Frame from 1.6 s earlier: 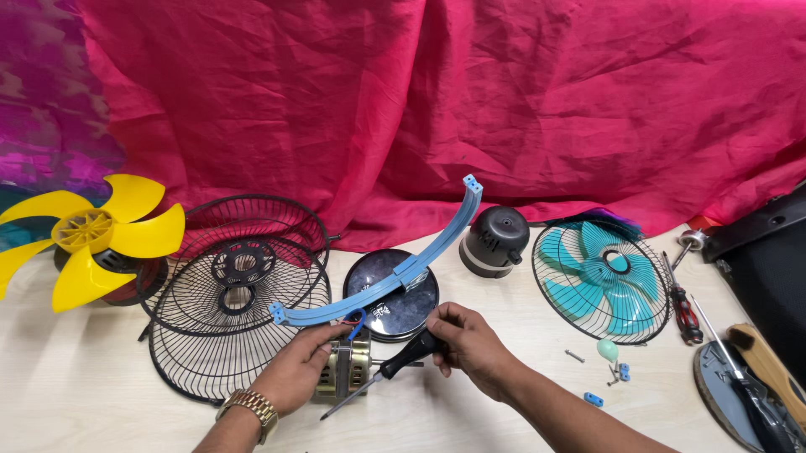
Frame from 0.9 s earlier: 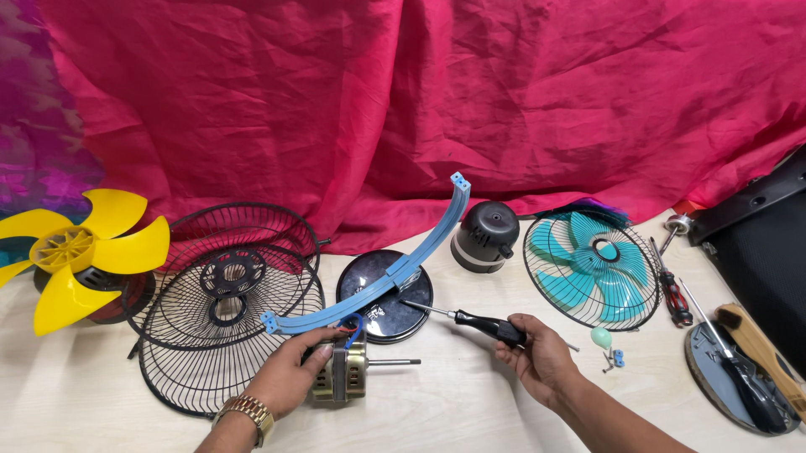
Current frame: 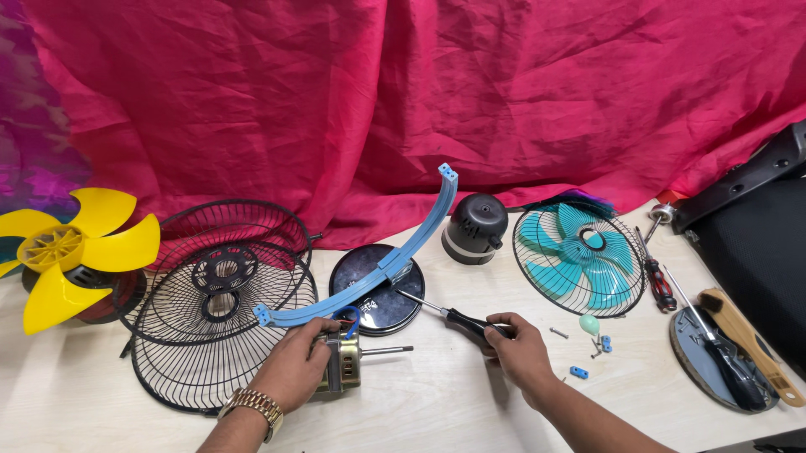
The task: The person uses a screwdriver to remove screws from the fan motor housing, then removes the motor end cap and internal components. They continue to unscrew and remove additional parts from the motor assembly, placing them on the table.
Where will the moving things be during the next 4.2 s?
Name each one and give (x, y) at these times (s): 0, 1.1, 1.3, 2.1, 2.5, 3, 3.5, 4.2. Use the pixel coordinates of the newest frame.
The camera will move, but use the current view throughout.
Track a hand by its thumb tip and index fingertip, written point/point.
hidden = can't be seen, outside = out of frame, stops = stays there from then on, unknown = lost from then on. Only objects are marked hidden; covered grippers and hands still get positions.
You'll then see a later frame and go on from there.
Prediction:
black-handled screwdriver: (456, 318) (426, 339) (425, 340) (426, 336) (423, 339) stops
right hand: (487, 330)/(487, 323) (472, 321)/(456, 329) (472, 321)/(455, 330) (475, 322)/(456, 332) (470, 322)/(453, 332) (472, 323)/(455, 331) (470, 324)/(453, 333) (467, 327)/(461, 319)

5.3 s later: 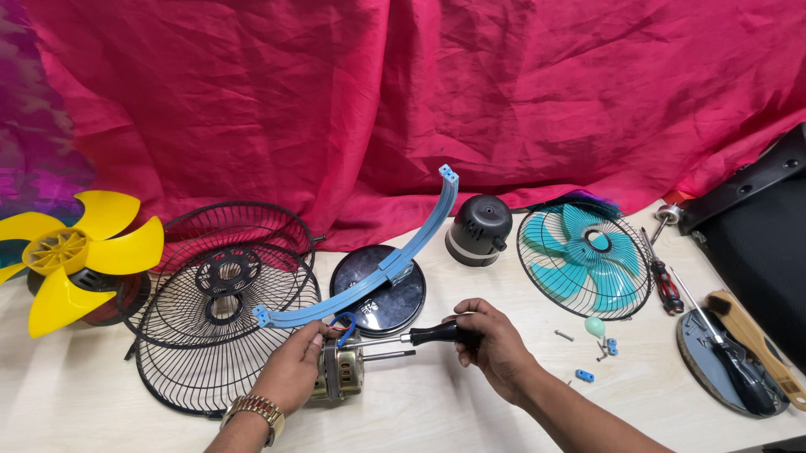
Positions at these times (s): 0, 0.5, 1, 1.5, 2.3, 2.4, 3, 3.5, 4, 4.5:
black-handled screwdriver: (418, 336) (418, 334) (417, 336) (416, 337) (418, 334) (419, 335) (418, 339) (417, 342) (419, 338) (458, 312)
right hand: (461, 318)/(456, 312) (467, 314)/(457, 314) (461, 326)/(455, 316) (462, 331)/(458, 318) (464, 329)/(459, 313) (462, 307)/(459, 320) (459, 310)/(447, 324) (457, 303)/(448, 325) (465, 329)/(457, 325) (489, 325)/(486, 311)

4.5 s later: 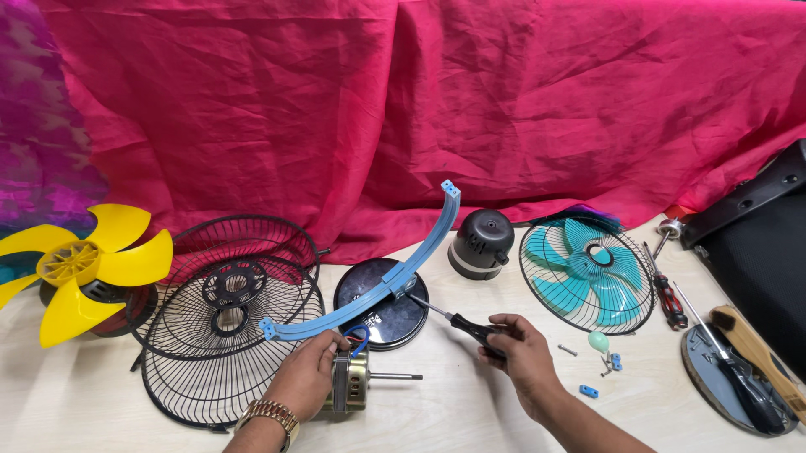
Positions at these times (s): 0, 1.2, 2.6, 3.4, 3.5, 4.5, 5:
black-handled screwdriver: (461, 323) (452, 339) stops
metal fan motor: (345, 381) (359, 390) stops
left hand: (334, 345)/(342, 346) (348, 350)/(349, 356) (352, 363)/(348, 351) (351, 368)/(348, 354) (348, 370)/(349, 350) stops
right hand: (492, 336)/(489, 322) (370, 375)/(366, 364) (372, 374)/(364, 356) stops

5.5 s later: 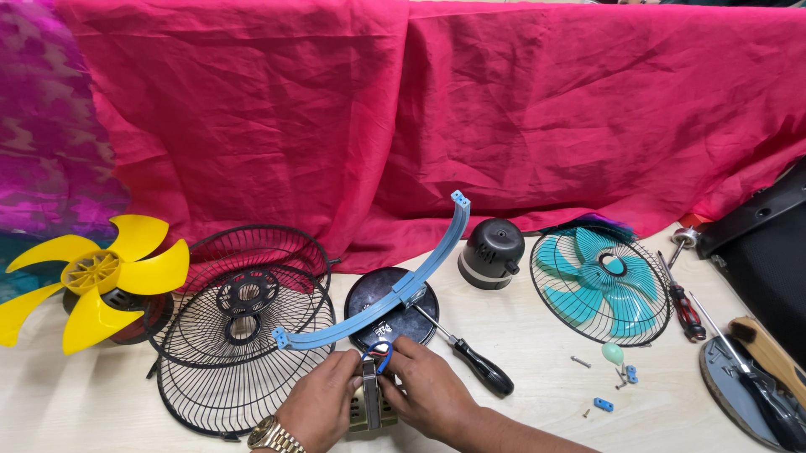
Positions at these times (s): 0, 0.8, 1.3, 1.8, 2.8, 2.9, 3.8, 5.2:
metal fan motor: (371, 400) (372, 401) (370, 402) (370, 402) (368, 402) (368, 401) (364, 383) (373, 391)
left hand: (356, 383)/(359, 362) (356, 383)/(355, 366) (357, 382)/(358, 366) (354, 378)/(354, 362) (352, 388)/(357, 369) (352, 382)/(356, 361) (347, 365)/(341, 354) (367, 330)/(372, 330)
right hand: (383, 383)/(375, 364) (383, 382)/(373, 362) (382, 382)/(375, 365) (384, 384)/(373, 364) (386, 382)/(383, 364) (387, 382)/(383, 361) (379, 374)/(379, 368) (388, 335)/(382, 333)

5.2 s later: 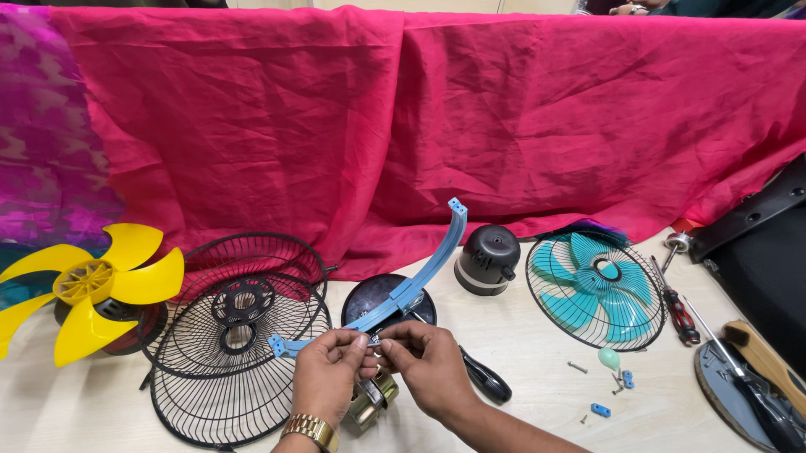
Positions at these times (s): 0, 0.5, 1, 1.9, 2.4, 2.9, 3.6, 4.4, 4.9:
small screw with white piece: (374, 344) (379, 342) (384, 342) (381, 348) stops
left hand: (364, 338)/(369, 338) (367, 339)/(373, 337) (375, 338)/(378, 340) (371, 346)/(380, 346) (373, 346)/(381, 348) (375, 350)/(384, 349) stops
right hand: (386, 343)/(379, 341) (389, 337)/(385, 345) (390, 328)/(403, 352) (386, 336)/(392, 363) (389, 329)/(394, 370) (390, 331)/(395, 367) (382, 336)/(391, 365) (387, 335)/(404, 366) (386, 341)/(398, 365)

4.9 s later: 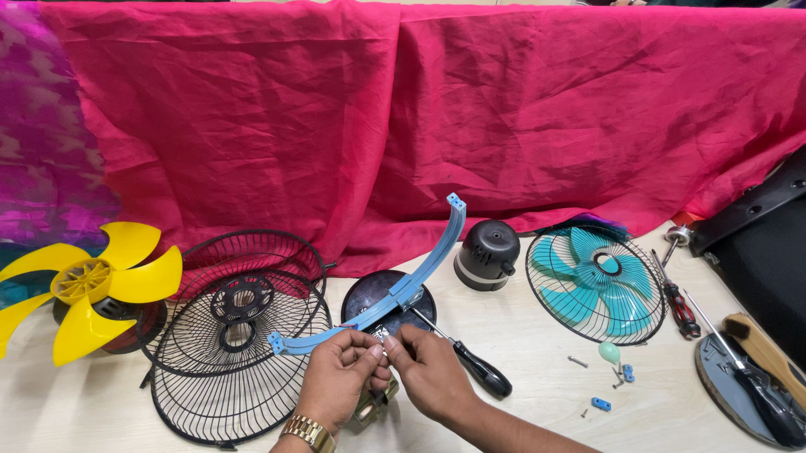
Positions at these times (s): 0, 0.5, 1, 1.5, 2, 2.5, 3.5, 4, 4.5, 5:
right hand: (385, 337)/(398, 361) (386, 336)/(397, 361) (378, 346)/(399, 368) (376, 353)/(389, 371) (380, 353)/(387, 378) (386, 344)/(391, 373) (382, 348)/(386, 381) (386, 346)/(392, 373) stops

